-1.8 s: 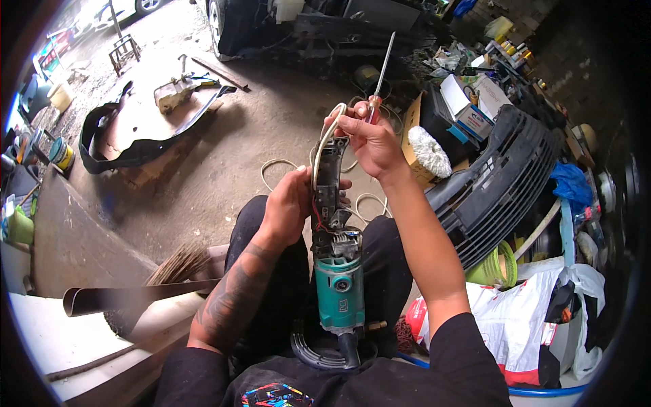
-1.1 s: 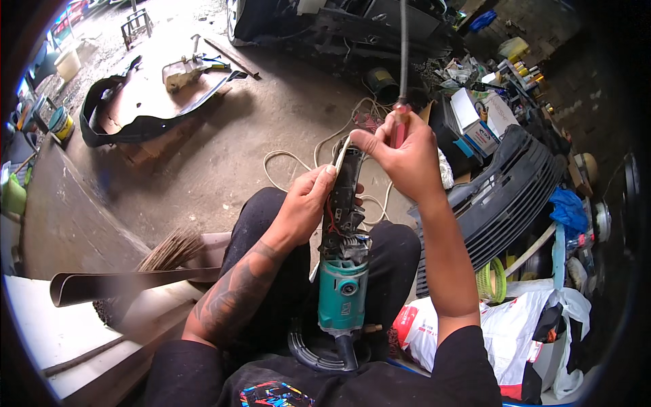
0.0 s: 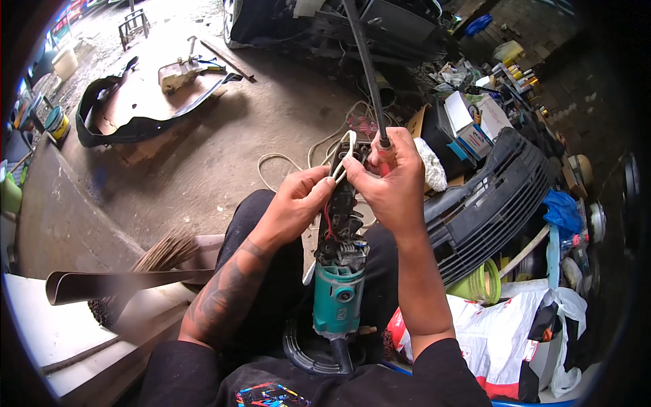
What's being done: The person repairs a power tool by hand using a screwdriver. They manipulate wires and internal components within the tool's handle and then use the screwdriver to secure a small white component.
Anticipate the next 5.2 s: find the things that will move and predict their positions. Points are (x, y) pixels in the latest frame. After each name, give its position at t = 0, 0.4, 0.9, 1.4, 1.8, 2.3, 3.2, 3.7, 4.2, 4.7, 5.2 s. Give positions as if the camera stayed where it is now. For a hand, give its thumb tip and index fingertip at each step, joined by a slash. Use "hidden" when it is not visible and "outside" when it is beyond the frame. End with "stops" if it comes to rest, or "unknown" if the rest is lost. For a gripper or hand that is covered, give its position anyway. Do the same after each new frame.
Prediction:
red-handled screwdriver: (376, 102) (373, 97) (349, 91) (324, 96) (369, 93) (367, 91) (416, 258) (424, 233) (461, 207) (457, 160) (462, 155)
white power cord: (348, 153) (345, 153) (342, 156) (342, 160) (345, 160) (346, 165) (372, 173) (358, 172) (355, 169) (356, 174) (368, 157)
left hand: (335, 177)/(347, 183) (330, 176)/(342, 185) (329, 175)/(342, 184) (330, 176)/(341, 187) (332, 183)/(346, 177) (331, 185)/(348, 176) (342, 189)/(358, 169) (343, 183)/(354, 178) (324, 183)/(349, 172) (340, 185)/(351, 180) (339, 184)/(346, 164)
right hand: (351, 159)/(369, 152) (347, 158)/(356, 149) (347, 157)/(355, 144) (344, 160)/(342, 140) (342, 166)/(356, 155) (347, 165)/(369, 161) (368, 179)/(387, 199) (363, 171)/(384, 179) (373, 164)/(396, 171) (393, 156)/(372, 173) (380, 156)/(383, 153)

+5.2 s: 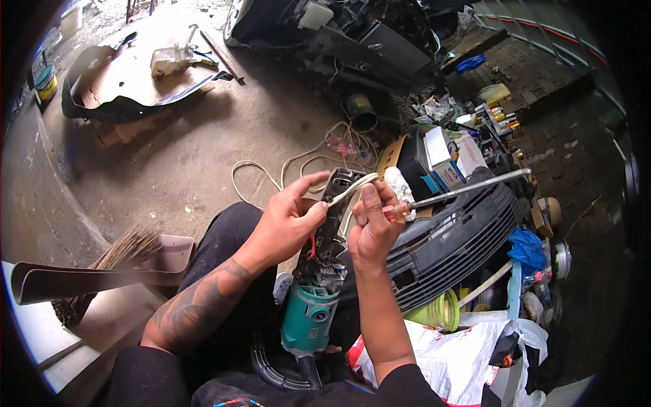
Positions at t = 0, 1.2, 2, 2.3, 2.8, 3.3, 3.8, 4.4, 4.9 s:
teal electric polisher: (315, 287) (313, 284) (316, 282) (314, 281) (210, 267) (239, 264) (310, 281) (320, 282) (327, 283)
red-handled screwdriver: (448, 194) (325, 96) (355, 102) (345, 101) (367, 222) (341, 283) hidden hidden hidden
white power cord: (356, 184) (334, 166) (328, 172) (323, 165) (236, 145) (259, 135) (321, 167) (335, 177) (357, 182)
left hand: (324, 207)/(333, 188) (334, 181)/(327, 171) (323, 187)/(318, 172) (321, 180)/(313, 170) (202, 144)/(210, 150) (237, 157)/(237, 153) (311, 181)/(314, 171) (221, 273)/(220, 275) (210, 238)/(209, 248)
right hand: (369, 185)/(371, 182) (338, 156)/(335, 141) (333, 162)/(338, 155) (326, 162)/(333, 157) (358, 235)/(361, 240) (335, 286)/(348, 287) (321, 188)/(303, 186) (327, 194)/(317, 191) (348, 198)/(335, 190)

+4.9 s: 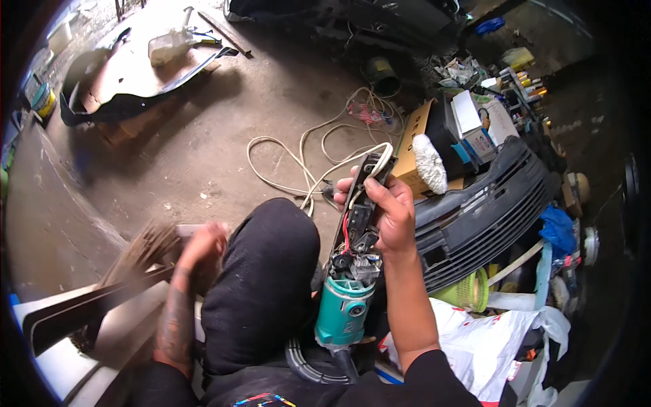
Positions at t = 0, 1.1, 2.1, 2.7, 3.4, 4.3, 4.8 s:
teal electric polisher: (350, 281) (370, 299) (219, 248) (226, 245) (172, 234) (178, 243) (187, 242)
white power cord: (381, 161) (470, 177) (249, 105) (248, 111) (189, 113) (191, 117) (197, 108)
left hand: (225, 227)/(224, 237) (429, 155)/(427, 180) (212, 133)/(218, 99) (219, 141)/(226, 133) (146, 153)/(169, 129) (165, 142)/(172, 134) (170, 129)/(175, 125)
right hand: (372, 181)/(356, 170) (465, 198)/(442, 168) (372, 238)/(370, 241) (345, 201)/(345, 203) (357, 284)/(364, 278) (376, 254)/(380, 251) (321, 197)/(320, 193)

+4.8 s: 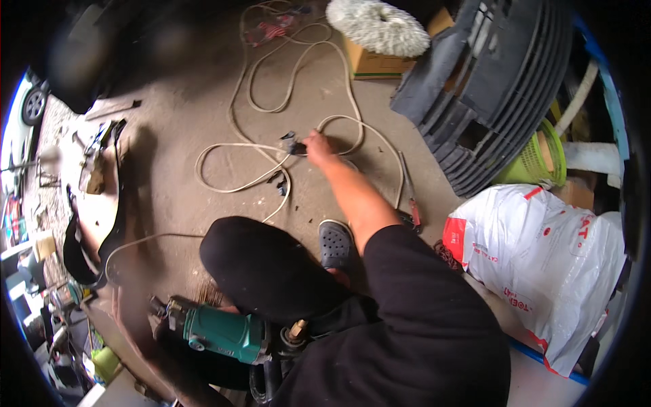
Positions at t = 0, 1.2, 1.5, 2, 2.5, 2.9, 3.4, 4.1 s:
teal electric polisher: (198, 326) (254, 338) (237, 345) (212, 329) (223, 330) (237, 330) (293, 345) (237, 341)
white power cord: (118, 248) (131, 257) (126, 266) (134, 243) (131, 245) (124, 275) (165, 270) (119, 288)
left hand: (120, 286)/(122, 273) (148, 284)/(150, 258) (152, 303)/(143, 280) (135, 275)/(136, 261) (138, 277)/(144, 262) (145, 286)/(148, 271) (192, 277)/(194, 244) (138, 302)/(140, 285)
right hand: (305, 145)/(302, 141) (400, 185)/(402, 176) (334, 198)/(333, 192) (376, 198)/(376, 194) (298, 215)/(298, 212) (316, 212)/(313, 207) (214, 261)/(182, 230) (291, 165)/(295, 175)

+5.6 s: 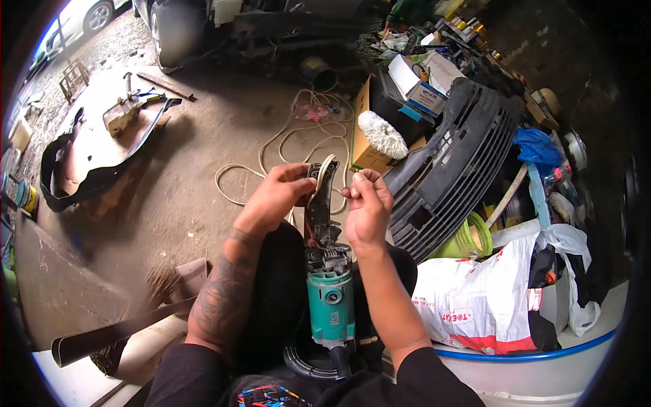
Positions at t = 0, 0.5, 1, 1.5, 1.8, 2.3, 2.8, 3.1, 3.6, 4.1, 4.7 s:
small black cord clamp: hidden hidden hidden hidden hidden hidden hidden hidden (354, 186) (354, 210) (348, 169)
small metal screw: (358, 176) hidden hidden hidden hidden (357, 164) (305, 191) (291, 183) hidden hidden (278, 183)
left hand: (316, 181)/(324, 176) (244, 262)/(248, 265) (237, 286)/(237, 289) (211, 221)/(213, 225) (263, 146)/(279, 152) (299, 149)/(336, 180) (278, 192)/(276, 172) (290, 187)/(292, 175) (281, 195)/(289, 184) (335, 226)/(347, 204) (268, 179)/(276, 182)
right hand: (359, 175)/(360, 173) (348, 176)/(346, 177) (344, 179)/(344, 187) (332, 169)/(334, 171) (326, 172)/(331, 170) (355, 167)/(357, 164) (310, 198)/(314, 189) (299, 186)/(299, 180) (368, 182)/(361, 170) (356, 223)/(351, 202) (355, 178)/(348, 167)

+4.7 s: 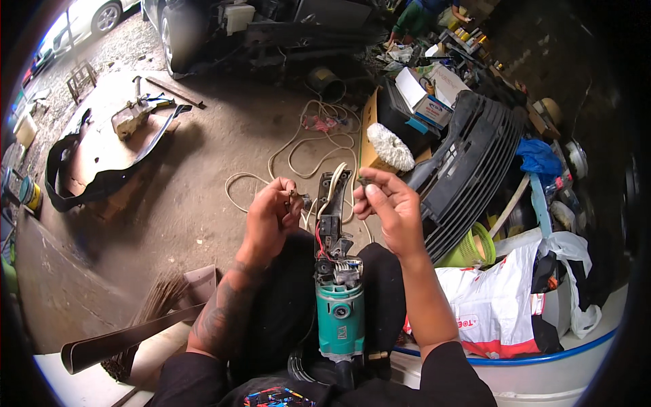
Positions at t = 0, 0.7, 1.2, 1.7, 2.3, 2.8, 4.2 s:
small black cord clamp: (363, 182) (345, 186) (348, 183) (350, 179) (327, 184) (331, 181) hidden
left hand: (287, 190)/(294, 193) (343, 167)/(337, 185) (333, 172)/(335, 184) (337, 191)/(343, 191) (335, 190)/(338, 191) (334, 190)/(337, 191) (337, 187)/(340, 180)
right hand: (370, 190)/(363, 180) (352, 194)/(352, 181) (355, 191)/(357, 180) (356, 186)/(354, 174) (345, 185)/(342, 176) (350, 184)/(346, 178) (336, 156)/(329, 150)

